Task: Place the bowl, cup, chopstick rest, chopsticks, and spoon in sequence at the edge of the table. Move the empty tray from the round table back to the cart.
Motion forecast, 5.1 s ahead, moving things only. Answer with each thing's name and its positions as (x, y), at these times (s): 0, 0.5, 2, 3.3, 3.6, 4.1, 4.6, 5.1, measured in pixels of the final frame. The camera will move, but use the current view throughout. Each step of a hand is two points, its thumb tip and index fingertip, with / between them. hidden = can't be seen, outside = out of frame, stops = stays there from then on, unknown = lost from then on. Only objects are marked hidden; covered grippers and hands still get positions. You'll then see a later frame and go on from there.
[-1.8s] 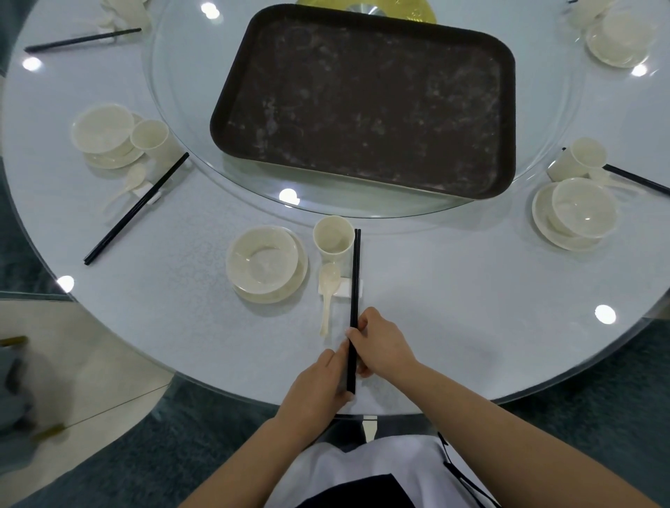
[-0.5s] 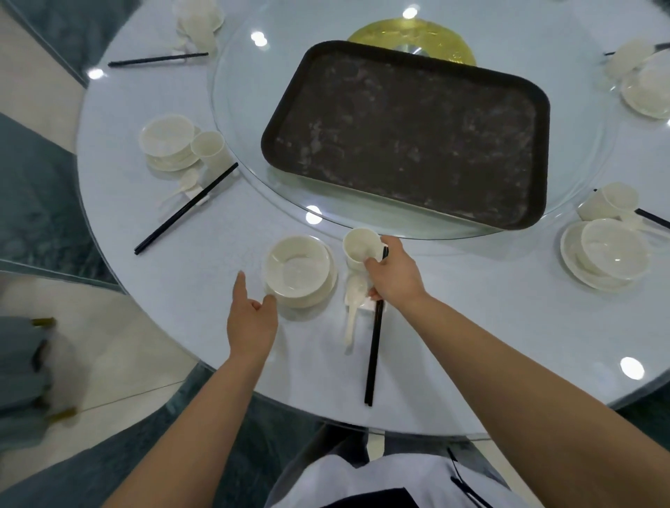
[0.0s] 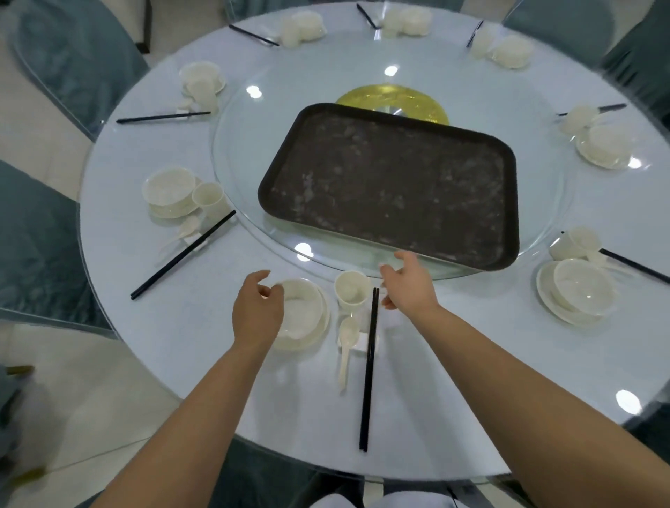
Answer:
dark brown tray: (394, 183) (394, 183) (393, 179) (417, 193) (503, 212) outside outside outside
left hand: (276, 282)/(266, 268) (311, 209)/(310, 211) (284, 185)/(269, 184) (259, 183)/(250, 175) (321, 185)/(310, 175) (498, 264)/(482, 259) outside outside
right hand: (386, 263)/(395, 252) (445, 221)/(453, 218) (494, 222)/(514, 215) (564, 240)/(574, 235) outside outside outside outside

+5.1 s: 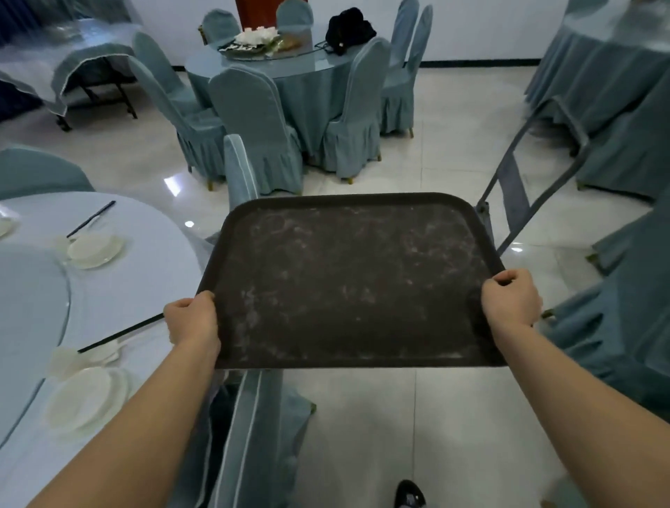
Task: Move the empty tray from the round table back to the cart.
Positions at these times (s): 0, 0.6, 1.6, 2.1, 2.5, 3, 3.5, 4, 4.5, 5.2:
dark brown tray: (353, 279) (434, 233) (422, 214) (412, 249) (409, 263) (411, 269) (410, 270) (408, 262) (410, 263) (425, 247)
left hand: (205, 293)/(200, 298) (325, 222)/(322, 225) (361, 201)/(359, 200) (364, 235)/(360, 236) (363, 249)/(360, 249) (370, 255)/(368, 256) (385, 283)/(378, 287) (377, 267)/(375, 262) (382, 282)/(381, 279) (389, 268)/(390, 264)
right hand: (490, 283)/(492, 280) (563, 255)/(563, 252) (490, 241)/(492, 239) (464, 270)/(466, 269) (458, 288)/(459, 285) (455, 299)/(454, 305) (454, 300)/(452, 306) (423, 297)/(423, 303) (458, 269)/(467, 271) (465, 270)/(466, 276)

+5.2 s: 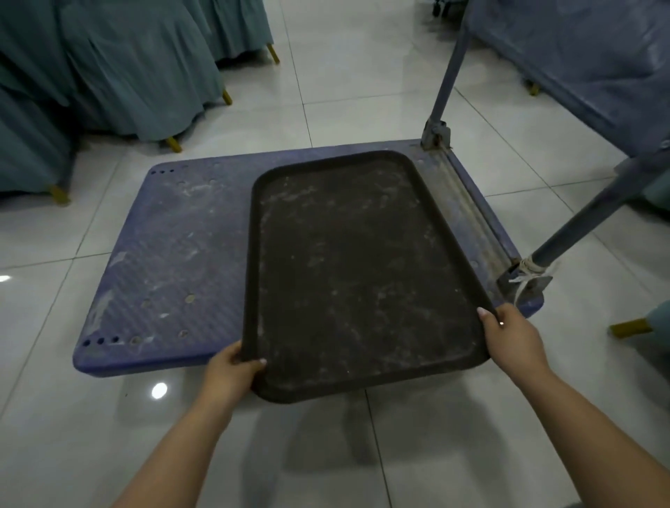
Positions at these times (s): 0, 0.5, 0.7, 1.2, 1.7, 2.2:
dark brown tray: (354, 267) (358, 238) (366, 234) (377, 225) stops
left hand: (263, 365)/(264, 349) (276, 307)/(268, 303) (281, 315)/(288, 293) (293, 298)/(300, 278) (293, 306)/(299, 283) (307, 290)/(290, 278)
right hand: (481, 308)/(488, 324) (484, 292)/(484, 291) (479, 301)/(482, 284) (480, 307)/(489, 289) (484, 299)/(492, 285) (485, 294)/(488, 280)

